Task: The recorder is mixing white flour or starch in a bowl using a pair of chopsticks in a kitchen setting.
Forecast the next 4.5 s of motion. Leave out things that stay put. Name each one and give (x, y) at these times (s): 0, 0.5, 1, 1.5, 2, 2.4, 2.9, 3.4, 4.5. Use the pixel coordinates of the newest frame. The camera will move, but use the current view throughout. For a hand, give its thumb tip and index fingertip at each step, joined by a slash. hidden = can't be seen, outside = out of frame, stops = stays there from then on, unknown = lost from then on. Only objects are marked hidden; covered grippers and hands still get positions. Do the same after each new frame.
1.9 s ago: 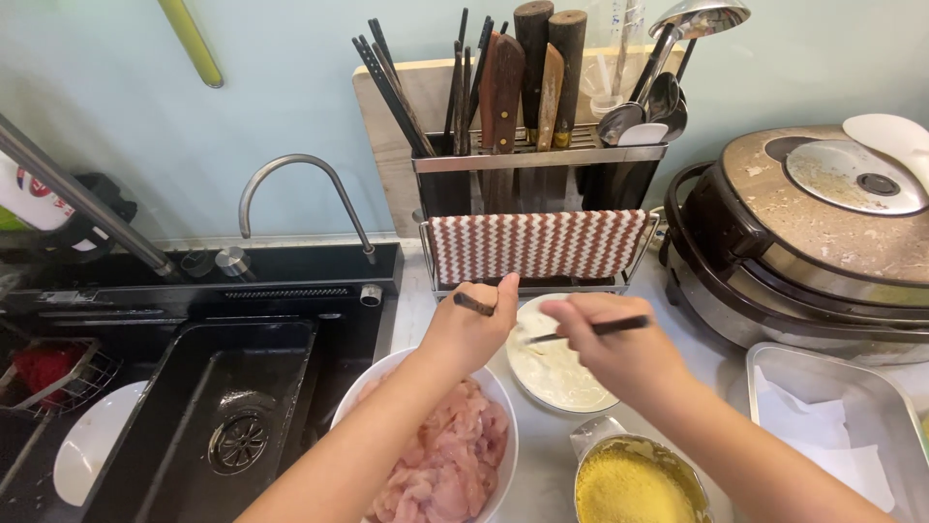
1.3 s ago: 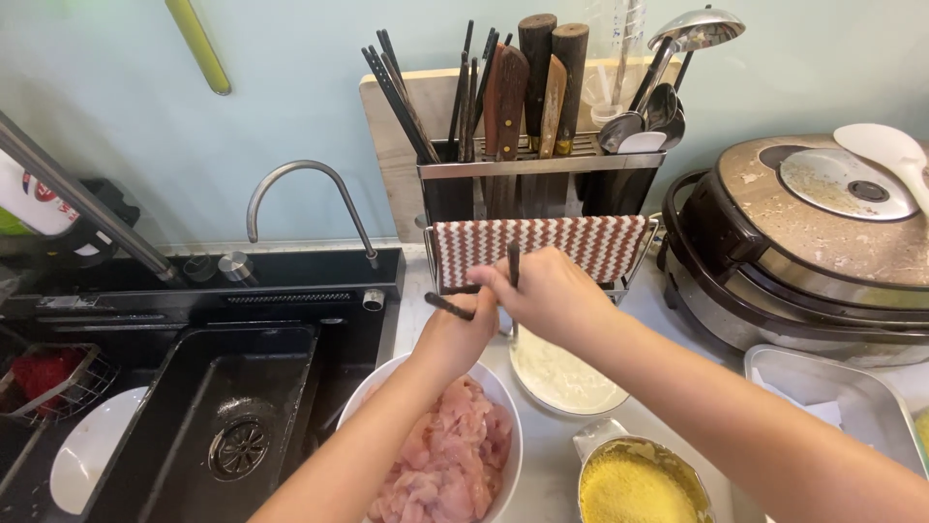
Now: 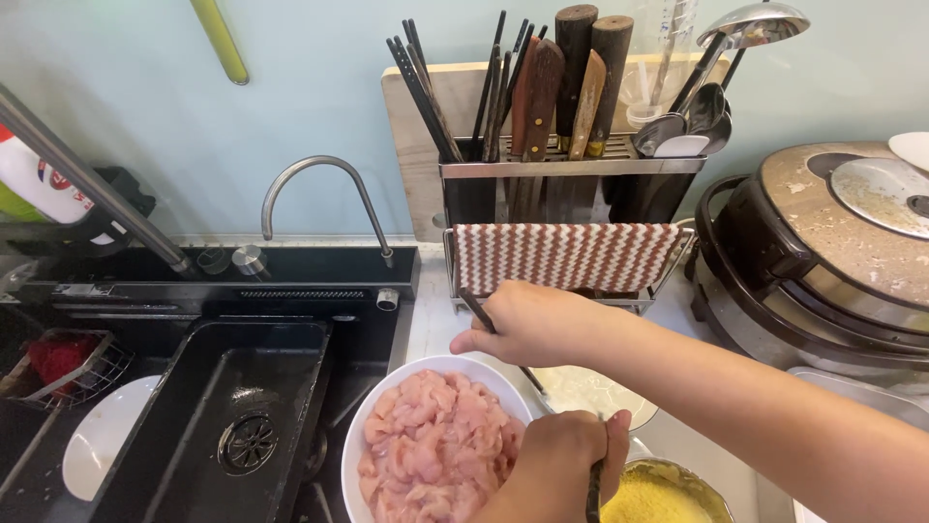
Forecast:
black chopstick: (595, 472) (564, 442) (571, 354) (522, 361) (533, 339) (546, 350) (541, 332) (541, 342) (518, 340)
black chopstick: (504, 341) (622, 262) (648, 354) (704, 368) (709, 346) (667, 362) (717, 344) (689, 344) (746, 328)
left hand: (622, 417)/(594, 463) (592, 394)/(566, 442) (597, 321)/(573, 360) (546, 328)/(534, 372) (551, 303)/(532, 348) (567, 319)/(559, 360) (564, 299)/(548, 343) (561, 311)/(538, 351) (544, 311)/(521, 349)
right hand: (454, 343)/(502, 346) (593, 220)/(614, 258) (621, 331)/(621, 359) (675, 329)/(684, 370) (693, 318)/(689, 347) (654, 332)/(642, 358) (691, 300)/(694, 346) (671, 319)/(667, 346) (724, 293)/(718, 331)

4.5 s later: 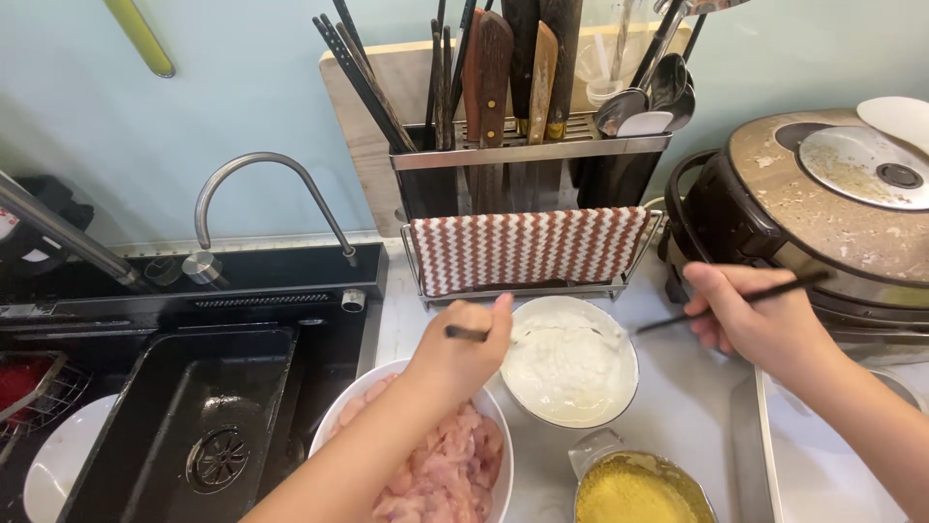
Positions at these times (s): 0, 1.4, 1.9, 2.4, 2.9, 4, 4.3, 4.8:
black chopstick: (486, 336) (504, 334) (533, 347) (506, 386) (523, 321) (515, 369) (507, 322) (528, 342)
black chopstick: (718, 307) (658, 331) (643, 361) (664, 378) (675, 291) (644, 367) (668, 315) (638, 331)
left hand: (512, 304)/(490, 345) (526, 298)/(504, 342) (551, 309)/(538, 353) (535, 344)/(525, 394) (546, 287)/(521, 331) (541, 328)/(532, 375) (526, 286)/(510, 335) (549, 306)/(534, 350)
right hand: (696, 271)/(691, 311) (640, 314)/(629, 328) (617, 338)/(611, 367) (634, 339)/(634, 375) (654, 264)/(653, 297) (618, 332)/(616, 366) (650, 287)/(645, 315) (615, 306)/(610, 337)

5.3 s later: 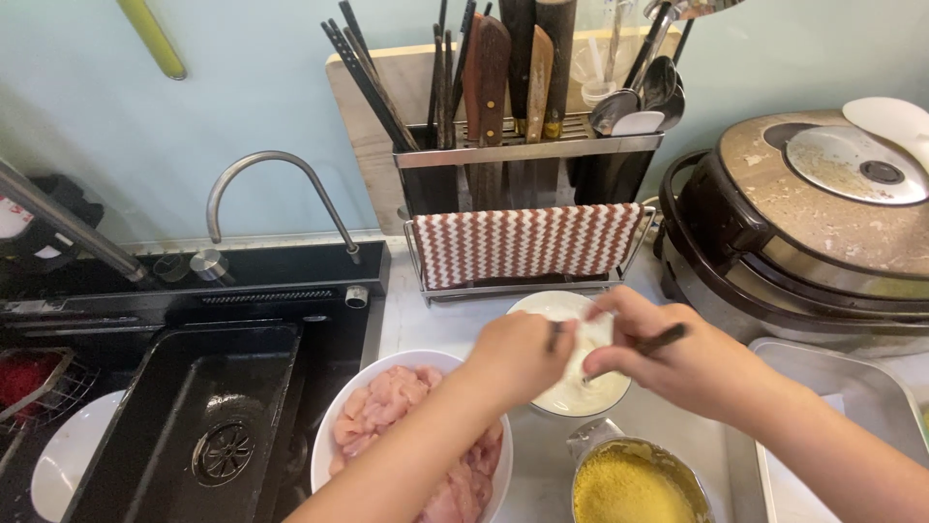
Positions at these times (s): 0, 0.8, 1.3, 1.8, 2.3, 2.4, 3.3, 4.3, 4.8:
black chopstick: (553, 340) (575, 264) (692, 356) (668, 269) (625, 245) (658, 260) (666, 270) (636, 293) (637, 330)
black chopstick: (634, 353) (590, 261) (702, 363) (682, 268) (637, 245) (677, 257) (683, 272) (654, 298) (656, 340)
left hand: (574, 328)/(546, 362) (511, 321)/(523, 328) (506, 315)/(522, 318) (512, 318)/(526, 314) (513, 317)/(531, 317) (510, 317)/(528, 316) stops
right hand: (592, 350)/(605, 343) (555, 262)/(564, 269) (662, 339)/(678, 360) (646, 257)/(659, 273) (603, 235)/(612, 247) (646, 245)/(650, 257) (643, 275)/(653, 287) (613, 293)/(614, 304) (619, 322)/(626, 338)

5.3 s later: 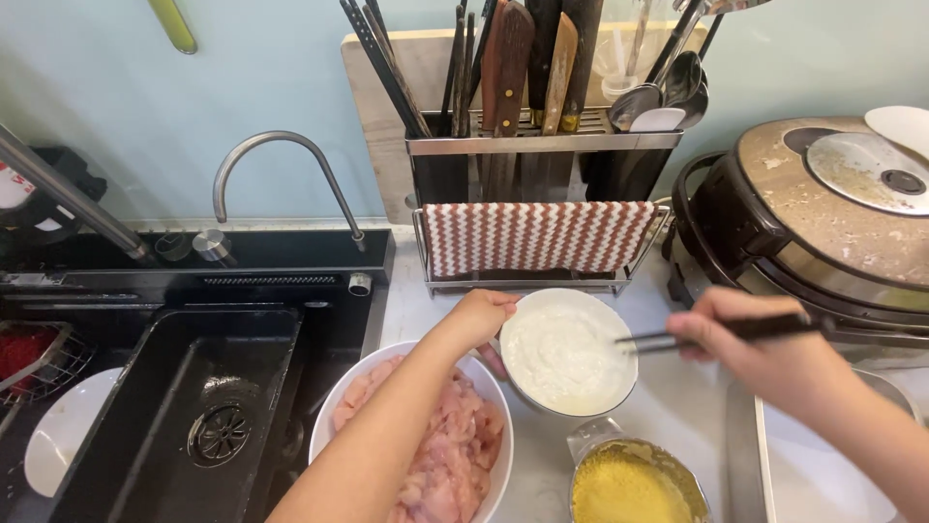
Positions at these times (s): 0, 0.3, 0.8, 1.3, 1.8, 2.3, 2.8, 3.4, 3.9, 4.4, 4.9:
black chopstick: (704, 331) (636, 360) (656, 349) (621, 344) (490, 326) (510, 313) (526, 332) (521, 381) (503, 331) (500, 341) (516, 331)
black chopstick: (716, 340) (647, 372) (670, 363) (636, 356) (696, 318) (682, 316) (679, 331) (692, 380) (698, 359) (715, 353) (693, 342)
left hand: (516, 304)/(530, 304) (517, 304)/(534, 306) (517, 302)/(532, 304) (564, 357)/(578, 345) (526, 305)/(511, 363) (539, 291)/(519, 323) (562, 305)/(540, 339) (554, 352)/(537, 385) (535, 310)/(514, 348) (537, 313)/(514, 351) (542, 310)/(522, 341)
right hand: (676, 323)/(684, 336) (615, 360)/(621, 372) (630, 331)/(641, 357) (581, 362)/(601, 334) (644, 296)/(664, 332) (657, 300)/(654, 325) (661, 304)/(645, 331) (662, 344)/(657, 377) (675, 326)/(673, 358) (685, 318)/(683, 353) (668, 322)/(657, 340)

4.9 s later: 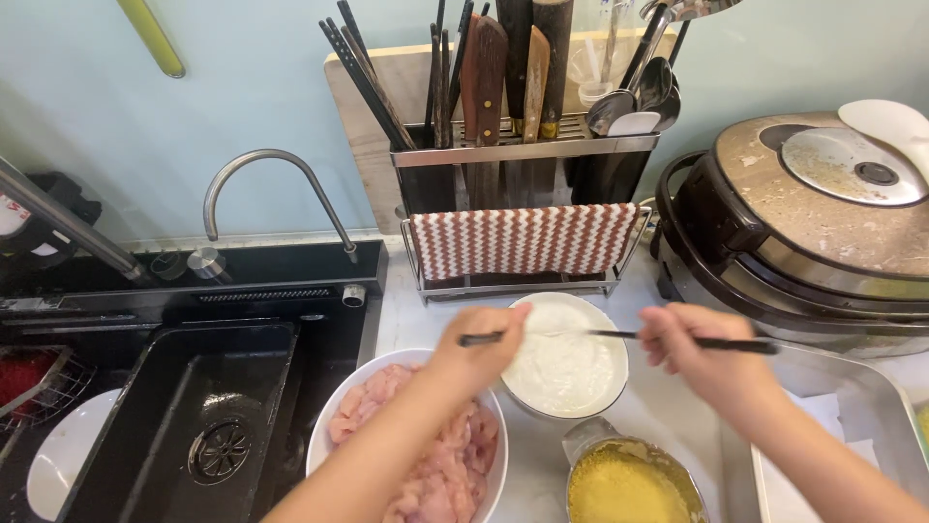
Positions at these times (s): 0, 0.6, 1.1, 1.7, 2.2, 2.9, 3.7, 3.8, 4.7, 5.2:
black chopstick: (502, 336) (512, 325) (509, 330) (502, 372) (495, 318) (506, 317) (531, 366) (508, 356) (487, 376) (482, 347)
black chopstick: (675, 340) (668, 318) (675, 310) (688, 373) (692, 293) (709, 288) (673, 346) (692, 326) (689, 392) (705, 333)
left hand: (527, 314)/(509, 345) (534, 299)/(515, 331) (545, 305)/(524, 345) (536, 344)/(520, 384) (527, 293)/(502, 321) (536, 297)/(514, 334) (567, 339)/(550, 375) (538, 331)/(519, 366) (522, 345)/(499, 379) (514, 317)/(485, 352)
right hand: (650, 321)/(640, 339) (653, 295)/(640, 310) (645, 283)/(636, 318) (654, 337)/(658, 371) (662, 271)/(660, 297) (680, 256)/(682, 299) (662, 321)/(655, 350) (675, 303)/(664, 327) (650, 359)/(654, 391) (676, 308)/(667, 323)

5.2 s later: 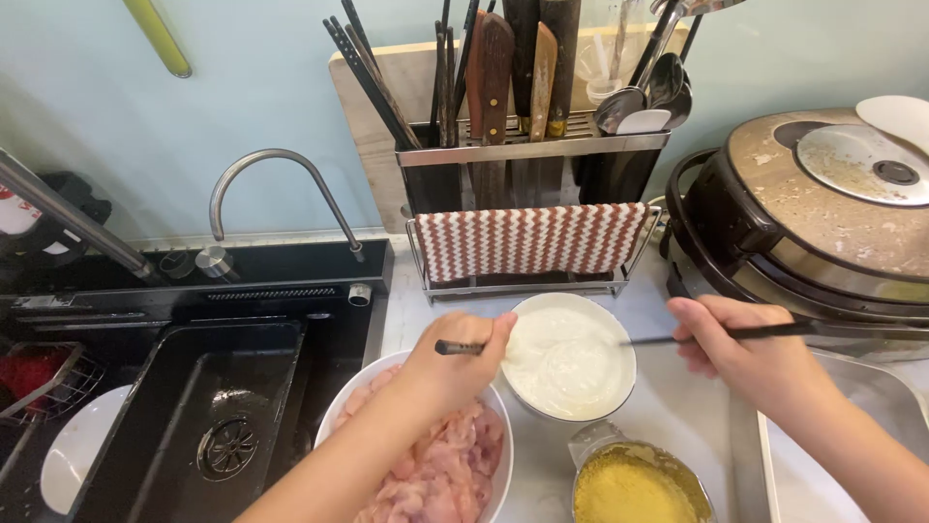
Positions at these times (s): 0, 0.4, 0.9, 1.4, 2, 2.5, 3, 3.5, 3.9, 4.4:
black chopstick: (483, 349) (497, 346) (481, 379) (573, 463) (585, 471) (566, 454) (532, 336) (510, 328) (546, 378) (532, 389)
black chopstick: (711, 336) (673, 340) (557, 251) (521, 227) (536, 231) (549, 228) (697, 333) (705, 300) (697, 362) (699, 255)
left hand: (515, 318)/(486, 354) (536, 321)/(515, 366) (512, 340)/(501, 382) (594, 416)/(572, 457) (604, 421)/(579, 458) (593, 404)/(569, 444) (556, 310)/(537, 346) (543, 304)/(514, 336) (580, 353)/(550, 389) (568, 362)/(531, 398)
right hand: (681, 310)/(672, 325) (643, 307)/(639, 345) (522, 223)/(544, 259) (482, 209)/(493, 226) (505, 196)/(500, 202) (518, 201)/(543, 235) (682, 284)/(682, 320) (681, 276)/(670, 299) (667, 332)/(675, 369) (671, 225)/(673, 260)

